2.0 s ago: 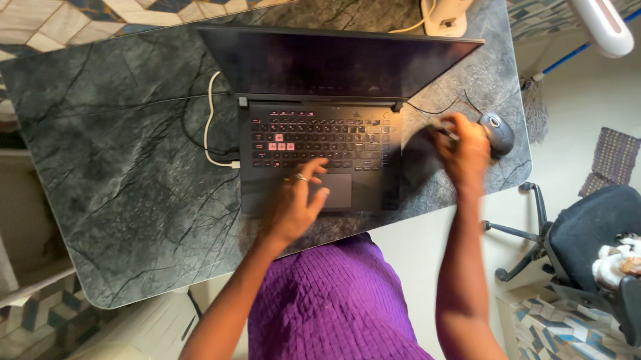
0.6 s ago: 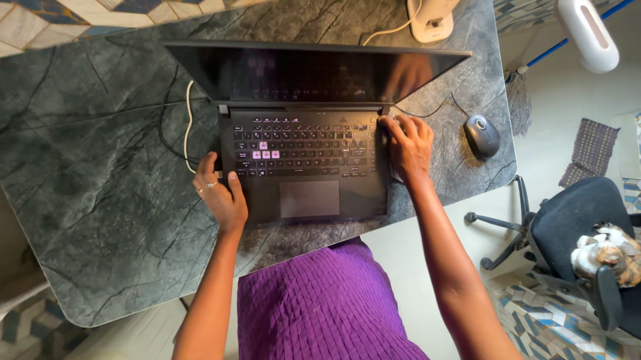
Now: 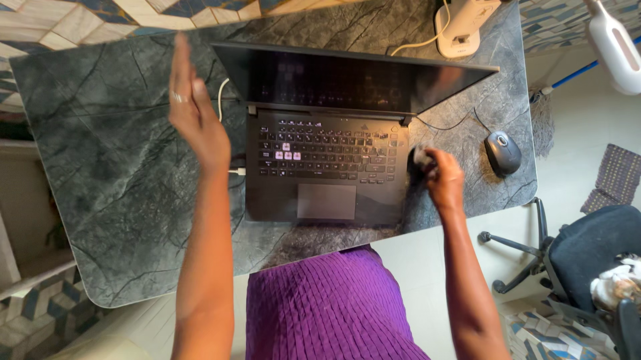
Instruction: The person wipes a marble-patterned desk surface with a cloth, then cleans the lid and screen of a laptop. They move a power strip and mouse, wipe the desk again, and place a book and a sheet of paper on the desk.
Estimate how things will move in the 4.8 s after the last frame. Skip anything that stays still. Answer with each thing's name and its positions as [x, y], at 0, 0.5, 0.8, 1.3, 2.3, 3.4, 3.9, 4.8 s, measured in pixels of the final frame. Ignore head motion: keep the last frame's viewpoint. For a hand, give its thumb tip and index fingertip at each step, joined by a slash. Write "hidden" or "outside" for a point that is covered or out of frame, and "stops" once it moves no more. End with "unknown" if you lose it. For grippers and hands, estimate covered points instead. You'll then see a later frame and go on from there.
black laptop: [329, 132] [329, 132] [336, 120] [324, 117] [310, 100] [323, 123] [328, 119] [328, 114]
grey cloth: [420, 160] [228, 36] [487, 48] [421, 61] [357, 92] [467, 129] [457, 94] [448, 99]
left hand: [198, 77]/[183, 43] [223, 43]/[219, 48] [224, 28]/[226, 33] [224, 20]/[226, 27] [219, 9]/[222, 15] [222, 26]/[221, 35] [215, 24]/[215, 32] [213, 24]/[212, 34]
right hand: [431, 167]/[429, 143] [248, 65]/[234, 31] [498, 59]/[490, 49] [391, 64]/[437, 73] [352, 114]/[346, 101] [474, 137]/[467, 128] [445, 101]/[467, 99] [432, 101]/[458, 99]

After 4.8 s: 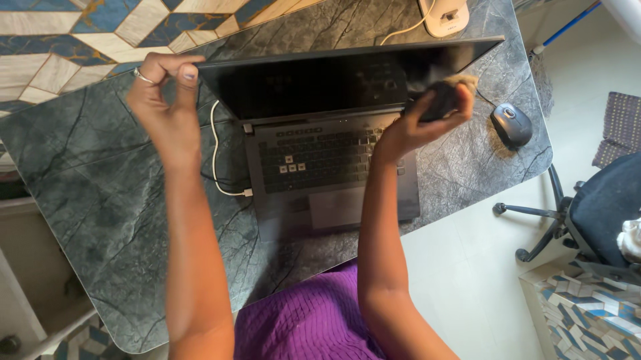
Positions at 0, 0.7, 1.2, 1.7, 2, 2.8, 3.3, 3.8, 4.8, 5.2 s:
black laptop: [327, 132] [325, 135] [363, 137] [355, 143] [348, 138] [340, 145] [343, 155] [345, 163] [327, 145] [322, 136]
grey cloth: [446, 97] [503, 97] [300, 131] [513, 139] [490, 150] [408, 27] stops
white USB cable: [213, 128] [213, 128] [213, 128] [213, 128] [213, 128] [302, 102] [305, 114] [333, 119] [282, 82] [280, 94]
left hand: [194, 59]/[194, 67] [189, 62]/[188, 72] [218, 71]/[215, 75] [218, 83]/[219, 80] [245, 110]/[236, 99] [265, 101]/[258, 74] [269, 107]/[268, 104] [320, 112]/[323, 90] [234, 107]/[245, 101] [182, 121]/[229, 108]
right hand: [426, 95]/[452, 90] [488, 110]/[490, 90] [285, 146]/[269, 137] [483, 161]/[474, 139] [460, 121]/[459, 107] [485, 89]/[444, 99] [471, 113]/[445, 111] [476, 111]/[446, 118] [428, 48]/[411, 56] [464, 27]/[404, 52]

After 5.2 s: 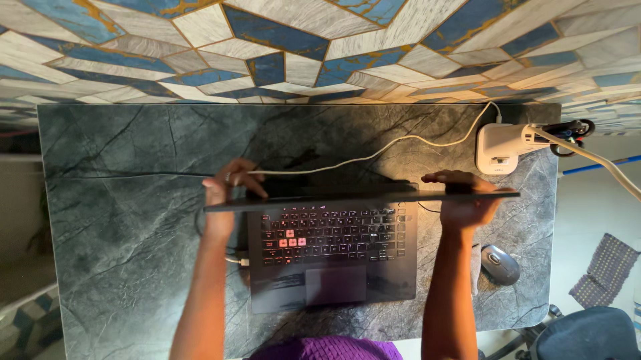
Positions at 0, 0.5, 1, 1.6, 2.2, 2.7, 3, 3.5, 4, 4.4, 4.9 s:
black laptop: [335, 234] [340, 204] [338, 179] [330, 164] [330, 164] [330, 164] [330, 164] [330, 164] [331, 164] [337, 169] [326, 170]
grey cloth: [475, 270] [475, 270] [475, 270] [475, 270] [475, 270] outside [337, 308] [443, 305] [455, 299] [455, 299] [435, 302]
black wired mouse: [500, 265] [500, 265] [500, 265] [500, 265] [492, 246] [485, 260] stops
white USB cable: [311, 171] [295, 141] [251, 131] [205, 122] stops
left hand: [202, 185]/[256, 172] [207, 128]/[252, 134] [206, 98]/[221, 80] [216, 167]/[204, 145] [252, 239]/[235, 217] [255, 263]/[233, 241] [256, 261]/[234, 241] [272, 264]/[231, 245] [268, 262]/[227, 241] [269, 258]/[231, 243] [242, 312]/[223, 302]
right hand: [512, 197]/[445, 184] [524, 152]/[501, 146] [526, 129]/[519, 99] [431, 192]/[435, 176] [503, 222]/[510, 210] [431, 308]/[430, 294] [327, 276]/[313, 265] [407, 290]/[428, 274] [398, 257]/[420, 236] [405, 260]/[428, 241] [419, 313]/[447, 290]

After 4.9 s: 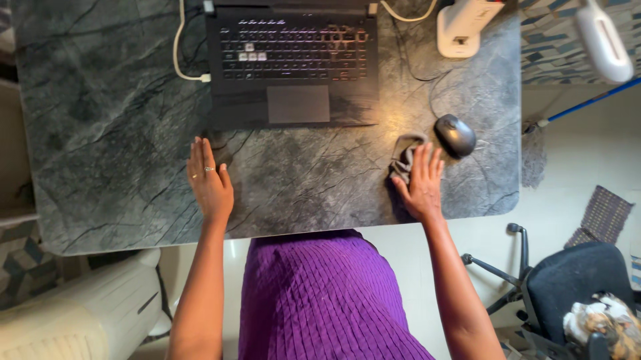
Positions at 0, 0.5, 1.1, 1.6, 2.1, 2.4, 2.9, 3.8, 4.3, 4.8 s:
grey cloth: [411, 160] [266, 177] [430, 206] [242, 217] [137, 97] [116, 62] [133, 23] [49, 137] [167, 210] [412, 201]
left hand: [223, 164]/[203, 139] [151, 258]/[122, 242] [86, 258]/[54, 244] [9, 247]/[23, 232] outside outside outside outside [60, 105]/[65, 94] [192, 188]/[196, 171]
right hand: [397, 175]/[421, 147] [243, 205]/[258, 172] [419, 215]/[429, 194] [223, 230]/[217, 202] [113, 91]/[109, 51] [104, 45]/[107, 6] outside [27, 149]/[21, 113] [153, 243]/[127, 216] [400, 194]/[411, 169]

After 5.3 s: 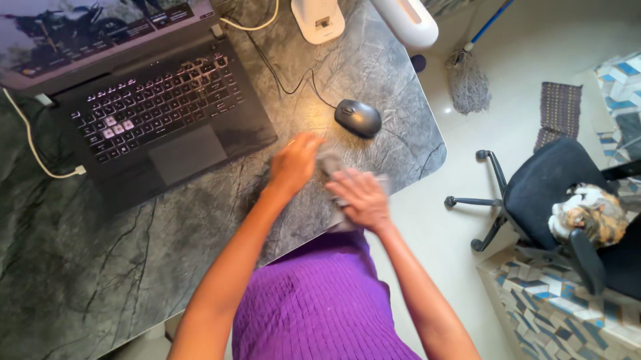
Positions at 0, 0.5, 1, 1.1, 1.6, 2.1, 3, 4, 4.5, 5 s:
grey cloth: [351, 188] [440, 130] [417, 106] [413, 106] [392, 116] [386, 125] [344, 117] [396, 111] [369, 97] [356, 94]
black wired mouse: [358, 118] [356, 126] [353, 131] [353, 130] [352, 124] [350, 122] [352, 135] [355, 121] [353, 129] [347, 167]
left hand: [313, 149]/[323, 141] [385, 144]/[376, 120] [373, 144]/[336, 132] [372, 144]/[333, 132] [363, 144]/[332, 127] [358, 147]/[328, 129] [369, 141]/[324, 133] [365, 139]/[341, 127] [368, 140]/[338, 127] [365, 173]/[331, 168]
right hand: [347, 201]/[330, 182] [449, 113]/[442, 99] [407, 117]/[400, 104] [403, 109]/[395, 100] [372, 141]/[365, 141] [368, 147]/[361, 147] [351, 121]/[343, 122] [383, 111]/[374, 105] [363, 102]/[354, 103] [351, 91]/[344, 92]

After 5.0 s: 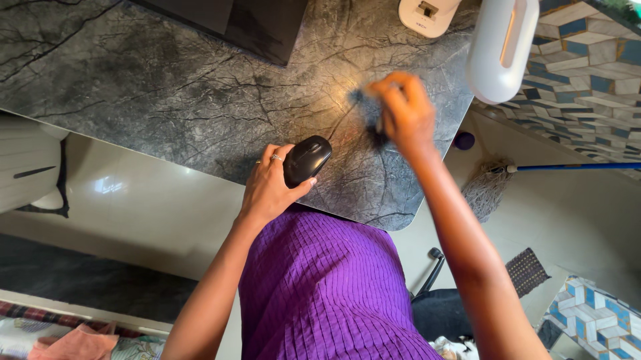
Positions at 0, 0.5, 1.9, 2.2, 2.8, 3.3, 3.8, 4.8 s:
grey cloth: [377, 108] [332, 112] [329, 10] [325, 13] [383, 84] [319, 158] [417, 148] [255, 187]
black wired mouse: [306, 161] [284, 170] [287, 132] [287, 132] [290, 128] [297, 101] [310, 104] [327, 112]
left hand: [313, 182]/[293, 147] [290, 190]/[274, 157] [322, 66]/[320, 74] [323, 56]/[328, 70] [302, 158]/[296, 98] [306, 126]/[285, 59] [322, 127]/[304, 69] [172, 244]/[146, 223]
right hand: [377, 100]/[368, 93] [341, 117]/[326, 113] [335, 24]/[325, 19] [335, 22]/[320, 14] [361, 97]/[373, 63] [312, 162]/[304, 136] [414, 132]/[421, 105] [258, 196]/[230, 178]

